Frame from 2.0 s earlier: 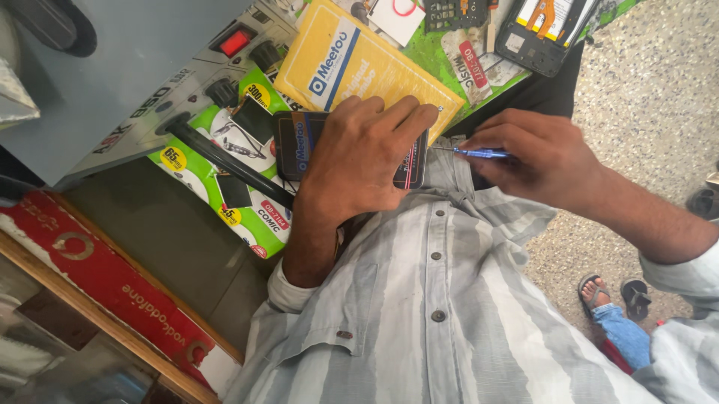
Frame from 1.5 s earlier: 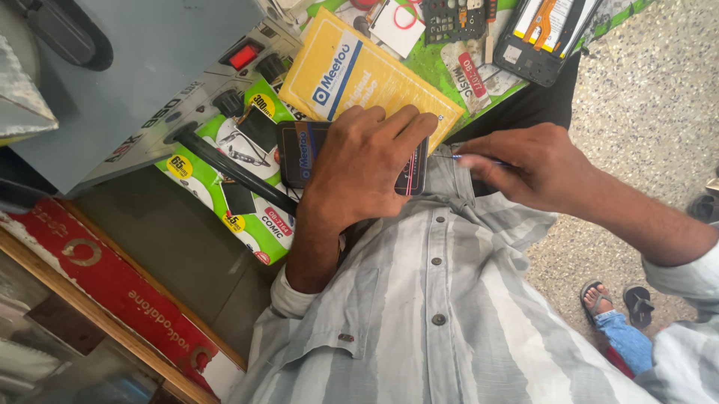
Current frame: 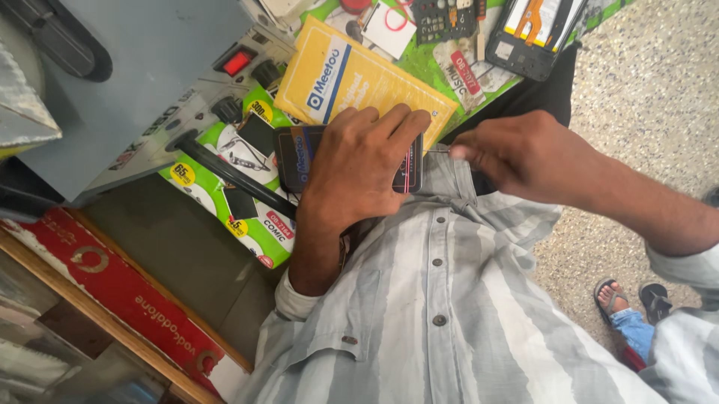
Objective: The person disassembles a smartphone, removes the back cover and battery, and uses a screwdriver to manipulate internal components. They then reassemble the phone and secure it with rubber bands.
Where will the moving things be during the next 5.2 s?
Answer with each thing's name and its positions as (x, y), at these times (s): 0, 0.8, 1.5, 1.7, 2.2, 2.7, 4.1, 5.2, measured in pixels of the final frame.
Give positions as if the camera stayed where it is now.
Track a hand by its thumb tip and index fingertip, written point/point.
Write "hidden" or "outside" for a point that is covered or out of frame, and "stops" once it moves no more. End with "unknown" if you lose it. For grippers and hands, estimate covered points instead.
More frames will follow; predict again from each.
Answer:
light blue smartphone with pink rubber band: (349, 159) (351, 161) (352, 162) (357, 166) (342, 166) (296, 195) (296, 165) (326, 163)
blue precision screwdriver: (466, 154) (458, 152) (448, 148) (486, 132) (600, 83) (517, 29) outside (422, 50)
left hand: (415, 185)/(423, 120) (415, 179)/(425, 122) (410, 187)/(425, 121) (406, 182)/(418, 120) (403, 118)/(307, 132) (340, 162)/(230, 166) (363, 116)/(240, 125) (417, 147)/(290, 126)
right hand: (457, 162)/(455, 147) (453, 155)/(448, 149) (477, 170)/(452, 143) (491, 113)/(476, 115) (592, 92)/(585, 36) (465, 17)/outside outside (377, 75)/outside

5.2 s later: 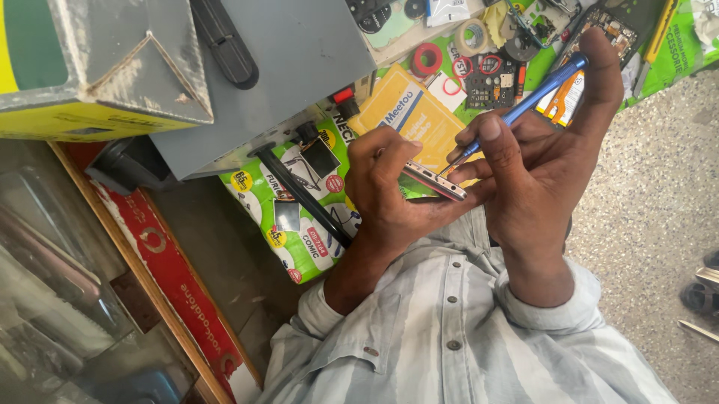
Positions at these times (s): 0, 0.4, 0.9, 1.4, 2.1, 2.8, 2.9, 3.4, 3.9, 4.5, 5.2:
blue precision screwdriver: (520, 110) (535, 113) (558, 117) (584, 187) (569, 181) (570, 172) (571, 172) (560, 155) (563, 156) (561, 155) (549, 126)
left hand: (491, 182)/(412, 144) (492, 189)/(430, 166) (485, 185)/(446, 170) (484, 178)/(435, 157) (482, 181)/(433, 160) (484, 174)/(425, 156) (485, 175)/(420, 151) (473, 164)/(423, 153) (472, 166)/(433, 157) (473, 167)/(430, 158) (470, 169)/(427, 149)
right hand: (488, 121)/(599, 46) (501, 122)/(628, 69) (536, 121)/(667, 80) (540, 177)/(536, 163) (514, 166)/(521, 161) (521, 160)/(541, 147) (520, 159)/(534, 150) (513, 151)/(549, 141) (512, 152)/(519, 143) (513, 153)/(554, 137) (524, 139)/(647, 94)

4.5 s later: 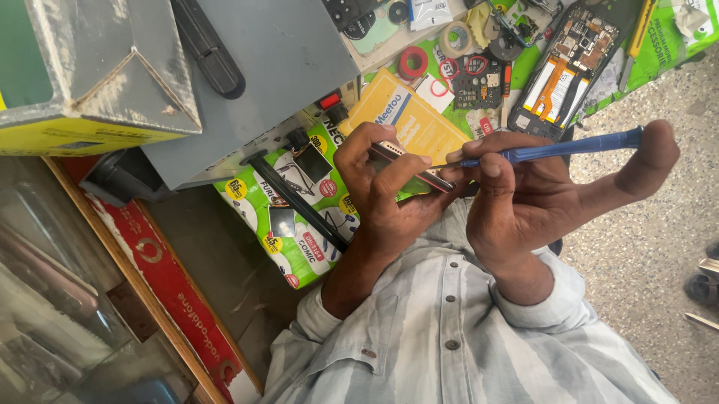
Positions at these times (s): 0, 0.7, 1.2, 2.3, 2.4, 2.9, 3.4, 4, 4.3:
light blue smartphone with pink rubber band: (409, 172) (411, 169) (413, 170) (412, 170) (412, 170) (412, 170) (414, 171) (335, 218) (321, 208)
blue precision screwdriver: (544, 150) (531, 122) (522, 116) (534, 127) (535, 129) (539, 140) (543, 139) (582, 120) (476, 148)
left hand: (461, 166)/(416, 159) (458, 168)/(412, 150) (452, 162)/(411, 150) (457, 168)/(419, 160) (458, 168)/(419, 161) (459, 166)/(422, 162) (456, 166)/(409, 158) (357, 218)/(281, 205) (352, 194)/(282, 187)
right hand: (497, 151)/(537, 133) (507, 136)/(625, 87) (495, 128)/(606, 70) (511, 134)/(624, 92) (509, 131)/(631, 89) (514, 139)/(651, 108) (516, 147)/(650, 118) (555, 123)/(657, 118) (446, 154)/(522, 131)

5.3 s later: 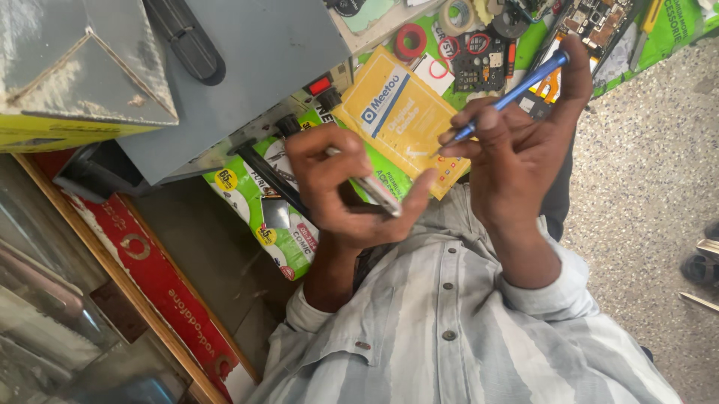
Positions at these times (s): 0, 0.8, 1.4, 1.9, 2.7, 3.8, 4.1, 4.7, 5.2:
light blue smartphone with pink rubber band: (365, 183) (400, 176) (400, 171) stops
blue precision screwdriver: (508, 100) (511, 115) (501, 109) (505, 113) (529, 130) stops
left hand: (426, 174)/(364, 164) (469, 189)/(400, 143) (466, 186)/(401, 136) (461, 189)/(401, 139) (462, 192)/(406, 157) (464, 188)/(392, 141) (462, 184)/(392, 145) (467, 184)/(401, 148) (470, 189)/(398, 149)
right hand: (486, 110)/(568, 59) (492, 123)/(598, 62) (489, 117)/(584, 54) (488, 120)/(594, 57) (509, 139)/(637, 96) (502, 121)/(653, 85) (500, 131)/(640, 93) (502, 130)/(651, 95) (500, 134)/(647, 97)

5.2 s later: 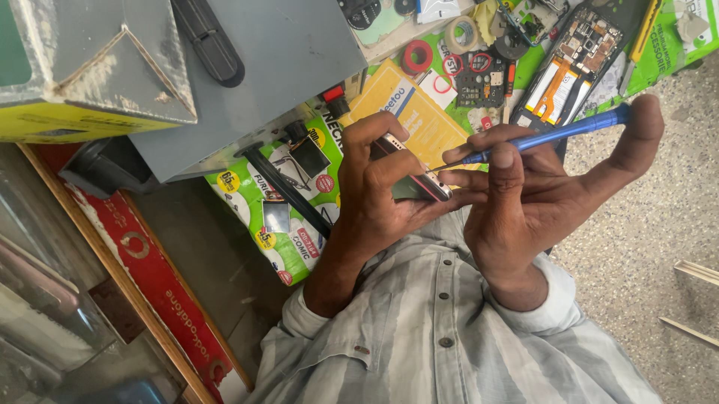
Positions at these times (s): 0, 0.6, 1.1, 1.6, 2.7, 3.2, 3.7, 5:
blue precision screwdriver: (536, 140) (541, 145) (543, 143) (565, 175) (558, 142) (556, 132) (546, 130) (547, 130)
left hand: (476, 198)/(413, 157) (472, 197)/(423, 159) (471, 200)/(424, 165) (473, 190)/(422, 159) (469, 183)/(411, 142) (467, 177)/(409, 141) (470, 176)/(408, 142) (470, 183)/(418, 147)
right hand: (508, 146)/(644, 117) (510, 145)/(657, 127) (508, 144)/(655, 120) (531, 170)/(611, 153) (527, 148)/(665, 129) (514, 118)/(699, 92) (499, 139)/(654, 113) (507, 132)/(661, 115)

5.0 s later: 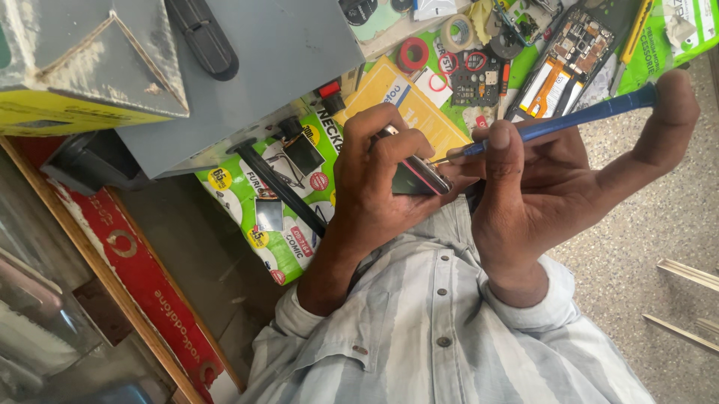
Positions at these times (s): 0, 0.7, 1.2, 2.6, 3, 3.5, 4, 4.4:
light blue smartphone with pink rubber band: (410, 169) (410, 167) (410, 167) (417, 169) (415, 170) (414, 176) (416, 179) (417, 186)
blue precision screwdriver: (550, 126) (526, 153) (515, 147) (513, 145) (535, 127) (549, 146) (535, 162) (542, 189)
left hand: (471, 180)/(419, 142) (466, 174)/(418, 138) (465, 176)/(417, 138) (462, 186)/(427, 137) (465, 180)/(429, 145) (470, 188)/(430, 152) (470, 194)/(429, 155) (469, 197)/(433, 164)
right hand: (510, 128)/(666, 112) (511, 163)/(609, 149) (525, 165)/(538, 139) (486, 170)/(557, 88) (520, 136)/(617, 53) (523, 168)/(632, 115) (519, 177)/(552, 122) (509, 207)/(636, 184)

